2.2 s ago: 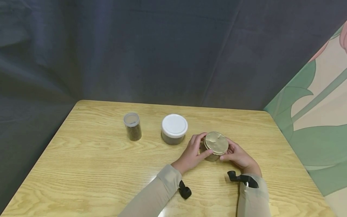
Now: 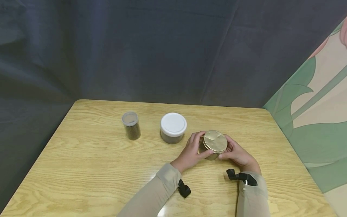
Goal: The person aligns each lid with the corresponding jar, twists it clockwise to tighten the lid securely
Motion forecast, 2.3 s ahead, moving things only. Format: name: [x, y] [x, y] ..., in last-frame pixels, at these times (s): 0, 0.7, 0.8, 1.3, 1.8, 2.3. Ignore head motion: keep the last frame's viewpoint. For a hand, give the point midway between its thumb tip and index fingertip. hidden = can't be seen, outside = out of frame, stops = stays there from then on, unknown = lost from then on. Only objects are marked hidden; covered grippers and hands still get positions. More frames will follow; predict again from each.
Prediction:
jar with gold lid: [214, 144] [212, 140] [211, 139] [209, 134] [208, 129] [208, 129]
left hand: [213, 141] [209, 136] [208, 135] [205, 132] stops
right hand: [221, 146] [218, 143] [217, 141] [215, 136] [214, 132] [214, 132]

